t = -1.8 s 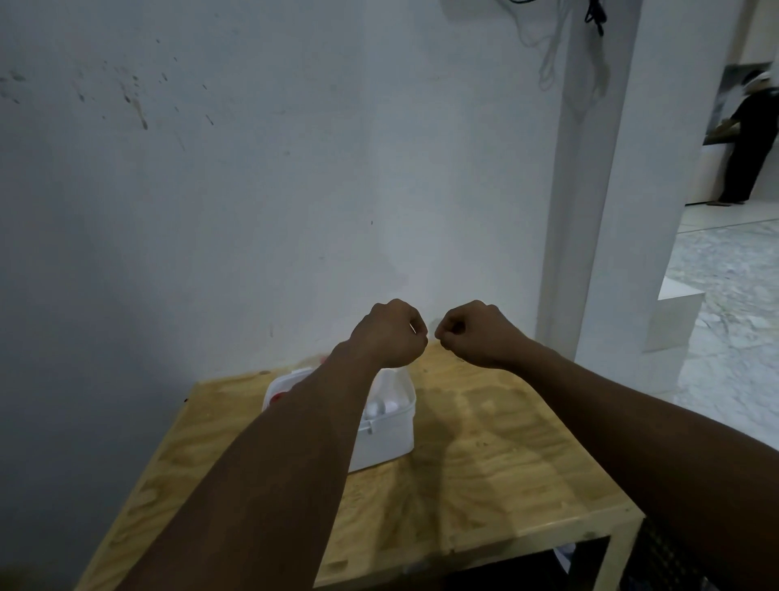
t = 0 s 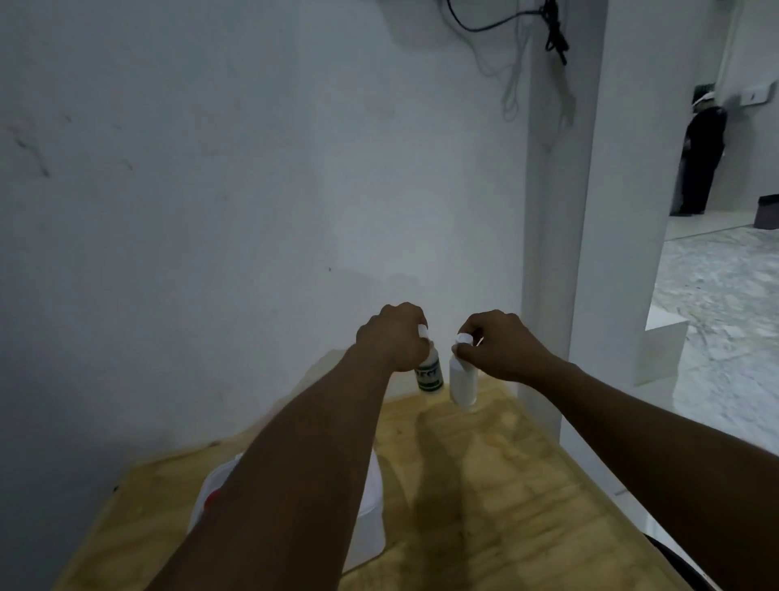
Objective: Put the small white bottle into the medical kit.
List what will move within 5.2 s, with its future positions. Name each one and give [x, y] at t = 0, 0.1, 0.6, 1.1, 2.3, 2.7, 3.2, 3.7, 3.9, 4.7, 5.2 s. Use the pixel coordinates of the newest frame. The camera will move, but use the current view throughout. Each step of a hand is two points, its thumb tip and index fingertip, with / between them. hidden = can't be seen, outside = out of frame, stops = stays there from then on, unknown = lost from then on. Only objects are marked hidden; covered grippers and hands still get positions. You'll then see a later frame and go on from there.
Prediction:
small plain white bottle: [463, 374] [453, 367] [372, 372] [337, 438] [353, 486] [352, 489] [347, 489] [345, 483] [347, 483] [353, 490] [357, 492]
white bottle with green label: [427, 364] [416, 360] [317, 371] [290, 443] [315, 499] stops
left hand: [425, 335]/[421, 325] [414, 329]/[409, 317] [321, 329]/[306, 319] [295, 403]/[280, 389] [321, 489]/[315, 466] stops
right hand: [455, 344]/[460, 339] [445, 336]/[451, 331] [363, 329]/[368, 326] [323, 399]/[331, 394] [338, 469]/[339, 456] [337, 476]/[338, 459] [351, 483]/[336, 460] [342, 505]/[332, 462] [345, 488]/[334, 463] [338, 491]/[336, 473] [338, 489]/[338, 480]

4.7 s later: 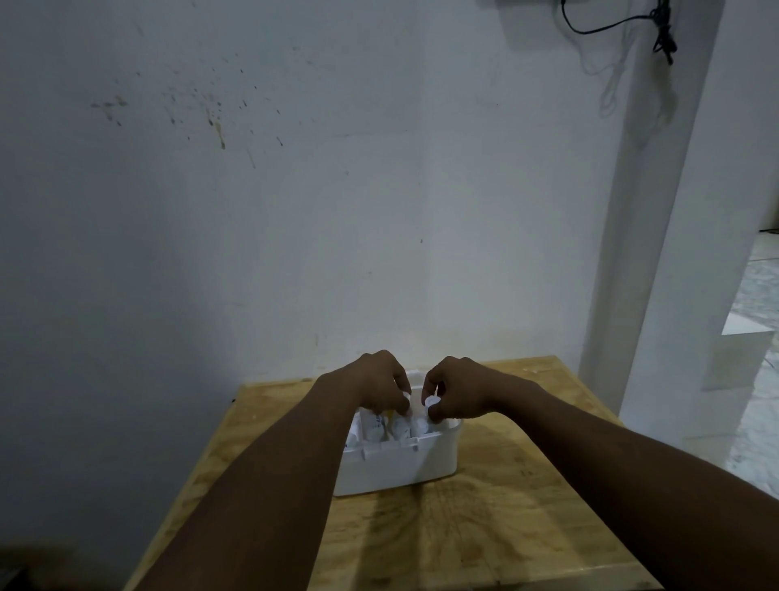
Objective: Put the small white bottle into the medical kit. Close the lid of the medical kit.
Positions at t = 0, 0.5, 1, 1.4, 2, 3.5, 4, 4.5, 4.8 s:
left hand: [407, 409]/[407, 393] [408, 410]/[406, 394] [404, 410]/[406, 401] [407, 404]/[408, 400] [328, 366]/[310, 388] [311, 359]/[314, 366] [303, 369]/[309, 391] [338, 374]/[316, 375] [339, 383]/[317, 372]
right hand: [427, 413]/[424, 402] [428, 411]/[426, 407] [428, 409]/[427, 408] [427, 394]/[429, 404] [437, 356]/[448, 375] [439, 353]/[439, 356] [457, 368]/[450, 377] [404, 375]/[421, 361] [397, 393]/[418, 364]

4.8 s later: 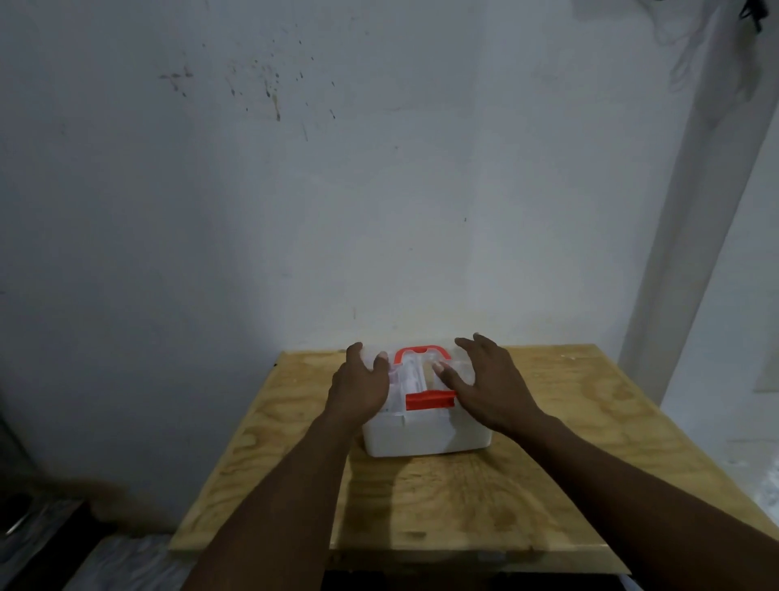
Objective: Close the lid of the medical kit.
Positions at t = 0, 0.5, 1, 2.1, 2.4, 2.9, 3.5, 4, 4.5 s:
white medical kit with clear lid and red latch: [426, 411] [426, 411] [426, 411] [464, 400] [485, 404] [487, 403] [470, 368] [460, 343] [464, 343]
left hand: [381, 351]/[359, 341] [382, 351]/[360, 340] [383, 350]/[360, 340] [410, 335]/[406, 364] [430, 339]/[423, 367] [468, 401]/[461, 348] [456, 374]/[446, 340] [449, 348]/[440, 316] [432, 291]/[433, 251]
right hand: [439, 363]/[458, 339] [430, 414]/[454, 339] [430, 420]/[449, 342] [504, 339]/[521, 341] [527, 342]/[542, 345] [496, 400]/[510, 345] [479, 376]/[487, 340] [466, 350]/[473, 322] [482, 282]/[477, 253]

